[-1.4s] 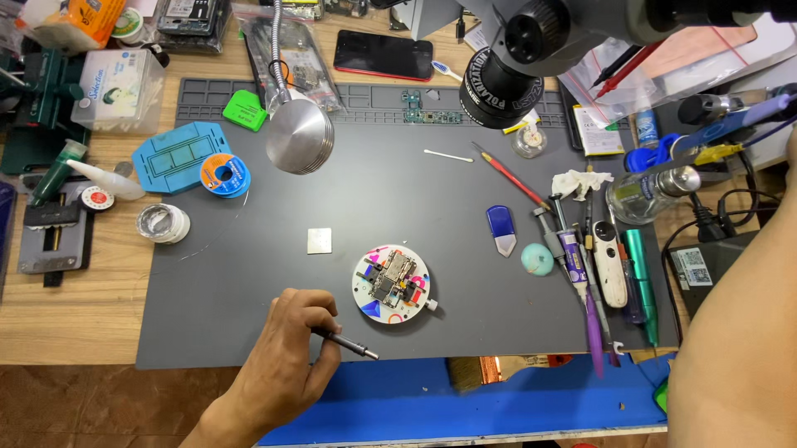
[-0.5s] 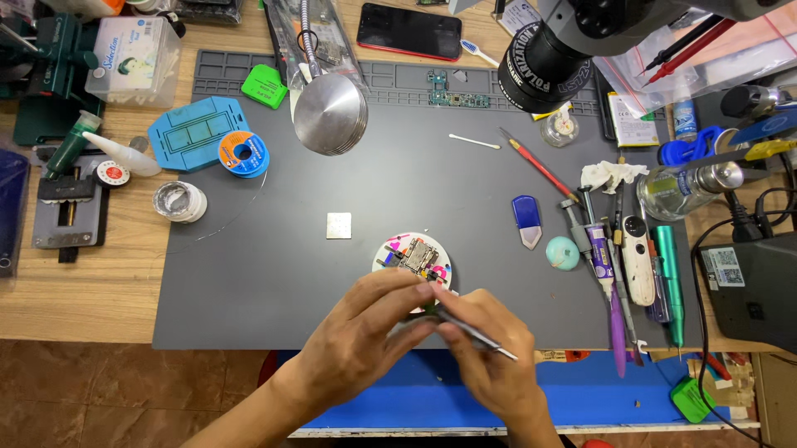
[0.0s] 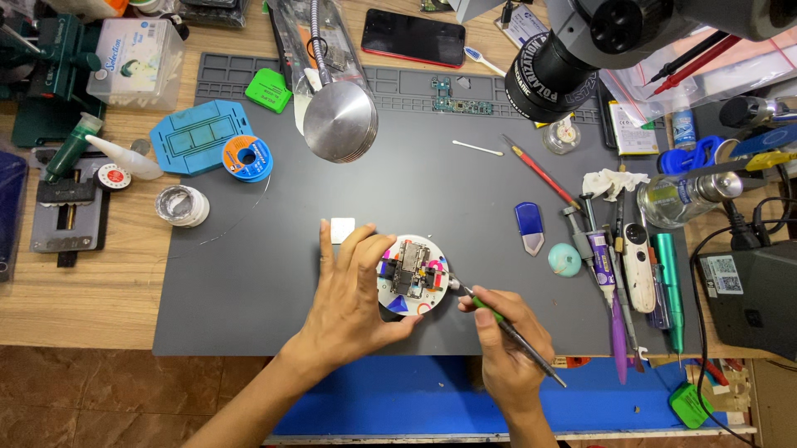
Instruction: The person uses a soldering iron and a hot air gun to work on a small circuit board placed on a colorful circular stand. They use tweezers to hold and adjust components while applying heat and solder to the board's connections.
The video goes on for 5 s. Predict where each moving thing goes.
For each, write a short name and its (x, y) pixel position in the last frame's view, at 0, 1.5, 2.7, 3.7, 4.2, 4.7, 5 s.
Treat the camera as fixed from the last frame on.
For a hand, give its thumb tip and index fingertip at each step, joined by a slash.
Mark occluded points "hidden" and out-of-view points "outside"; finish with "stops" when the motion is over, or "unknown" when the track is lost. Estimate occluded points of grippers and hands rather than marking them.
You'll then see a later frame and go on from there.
precision blade tool with green grip: (506, 326) (454, 356) (492, 326) (453, 324) stops
left hand: (416, 314)/(391, 241) (415, 310)/(385, 238) (431, 338)/(393, 233) (403, 309)/(377, 231) stops
right hand: (482, 310)/(477, 293) (422, 319)/(425, 311) (447, 306)/(452, 292) (425, 303)/(427, 286) stops

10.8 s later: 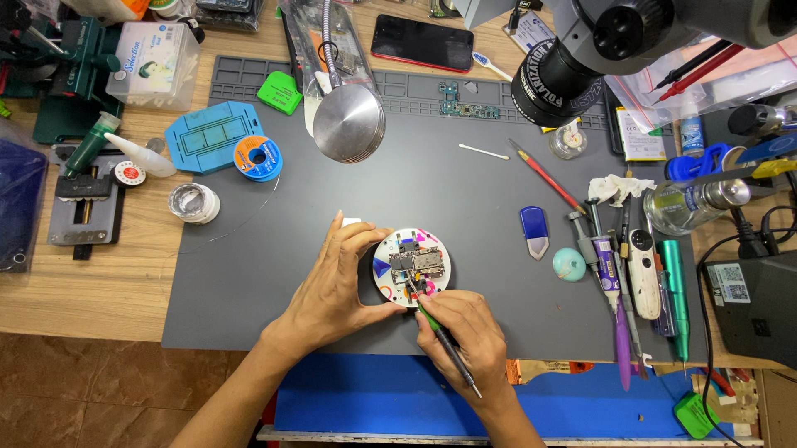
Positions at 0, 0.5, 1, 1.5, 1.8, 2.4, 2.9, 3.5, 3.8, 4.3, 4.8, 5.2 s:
precision blade tool with green grip: (443, 337) (442, 335) (440, 333) (446, 330) (447, 328) (448, 333) (447, 334) (448, 336) (460, 341) (459, 350) (449, 350) (454, 345)
right hand: (420, 315)/(423, 302) (419, 316)/(420, 297) (417, 312)/(419, 293) (421, 312)/(423, 291) (422, 311)/(424, 290) (423, 313)/(424, 298) (423, 314)/(425, 301) (424, 315)/(424, 301) (437, 313)/(438, 301) (437, 322)/(438, 311) (426, 324)/(426, 313) (432, 319)/(434, 306)

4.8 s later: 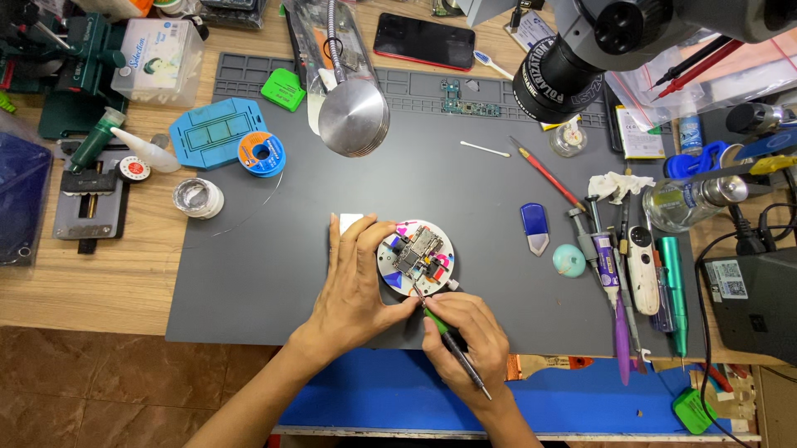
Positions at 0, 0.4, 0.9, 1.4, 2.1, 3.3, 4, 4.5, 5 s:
precision blade tool with green grip: (451, 342) (456, 338) (454, 337) (453, 342) (449, 344) (448, 375) (388, 351) (427, 355) (427, 351)
left hand: (416, 296)/(390, 228) (418, 294)/(392, 228) (419, 295)/(393, 229) (422, 305)/(398, 230) (415, 297)/(389, 235) (420, 332)/(436, 310) (406, 326)/(409, 306) (429, 332)/(440, 324) (421, 325)/(435, 319)
right hand: (428, 318)/(428, 306) (434, 312)/(436, 299) (432, 312)/(433, 299) (433, 317)/(436, 304) (428, 319)/(431, 304) (419, 355)/(437, 333) outside unknown

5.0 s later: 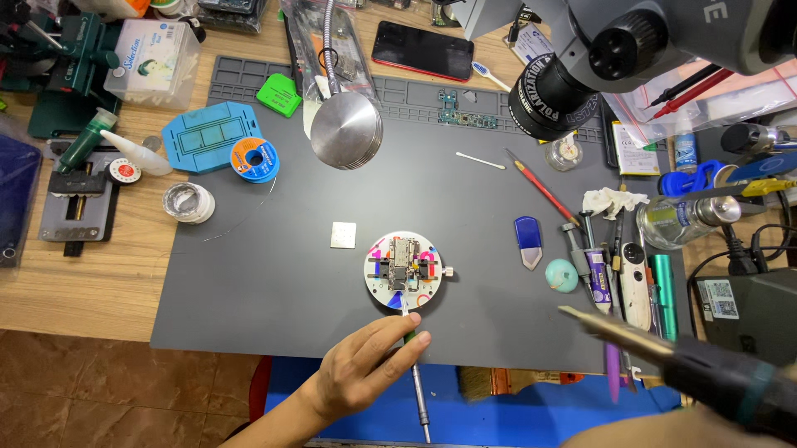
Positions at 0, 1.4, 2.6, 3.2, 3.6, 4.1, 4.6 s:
black hot air gun with teal bands: (722, 380) (563, 252) stops
right hand: outside/(754, 435) (559, 227)/(570, 223) stops

